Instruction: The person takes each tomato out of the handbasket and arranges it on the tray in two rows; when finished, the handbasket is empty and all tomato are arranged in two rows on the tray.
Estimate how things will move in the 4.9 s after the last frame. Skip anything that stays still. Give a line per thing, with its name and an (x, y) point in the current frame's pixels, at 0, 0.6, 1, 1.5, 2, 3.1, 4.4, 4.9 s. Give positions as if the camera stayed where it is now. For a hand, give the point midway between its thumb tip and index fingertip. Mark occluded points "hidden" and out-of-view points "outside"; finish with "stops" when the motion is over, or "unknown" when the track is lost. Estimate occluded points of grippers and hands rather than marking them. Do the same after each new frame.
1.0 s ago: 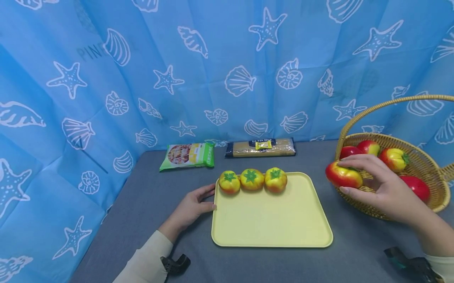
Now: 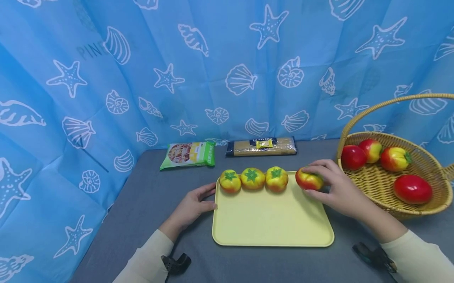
red and yellow tomato: (309, 178) (301, 177) (301, 178) (300, 179) stops
red and yellow tomato: (413, 189) (413, 189) (413, 189) (413, 189) (413, 189) (413, 189) (404, 190) (389, 185)
right hand: (308, 183) (300, 180) (299, 177) (302, 176) (306, 172) (378, 142) (390, 163) (381, 175)

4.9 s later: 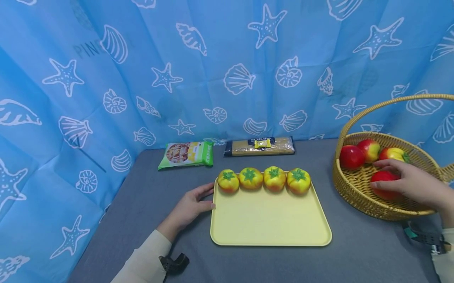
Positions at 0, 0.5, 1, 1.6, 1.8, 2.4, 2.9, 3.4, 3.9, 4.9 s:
red and yellow tomato: (386, 184) (385, 173) (385, 156) (372, 156) (360, 159) (316, 177) (287, 193) (266, 196) (249, 199) (229, 201)
right hand: (379, 175) (384, 166) (384, 152) (363, 153) (351, 157) (311, 171) (281, 193) (258, 198) (244, 198) (232, 204)

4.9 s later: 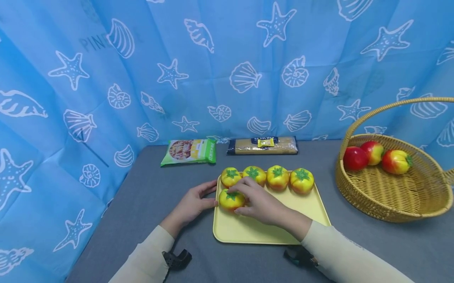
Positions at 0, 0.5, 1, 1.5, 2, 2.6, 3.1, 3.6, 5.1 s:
right hand: (236, 202) (238, 197) (258, 183) (297, 163) (346, 139) (380, 131) (381, 137) (370, 143) (357, 153)

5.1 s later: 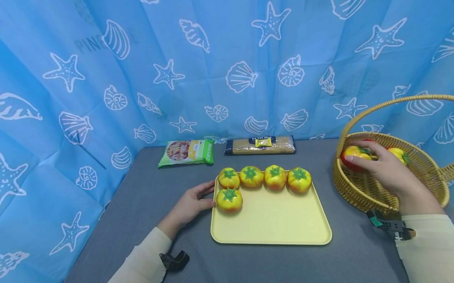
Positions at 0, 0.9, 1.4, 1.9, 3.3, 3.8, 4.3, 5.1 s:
red and yellow tomato: (356, 158) (370, 147) (371, 145) (348, 147) (271, 184) (258, 197) stops
right hand: (354, 151) (367, 140) (370, 136) (346, 145) (269, 187) (258, 200) stops

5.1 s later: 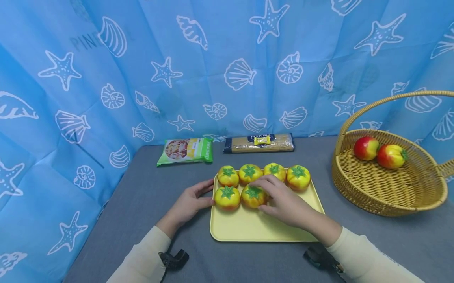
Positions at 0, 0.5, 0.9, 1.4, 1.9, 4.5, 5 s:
right hand: (259, 197) (260, 195) (261, 190) (283, 166) (311, 148) (426, 121) unknown

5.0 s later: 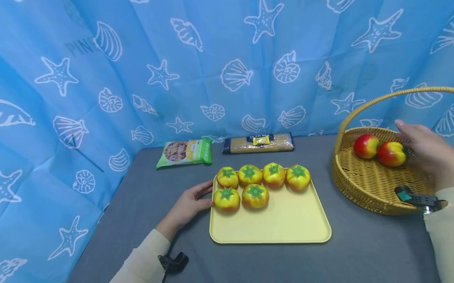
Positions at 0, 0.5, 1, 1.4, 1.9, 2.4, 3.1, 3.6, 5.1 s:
red and yellow tomato: (392, 154) (387, 153) (384, 152) (387, 141) (377, 138) (354, 152) (305, 179) (289, 197) (280, 200)

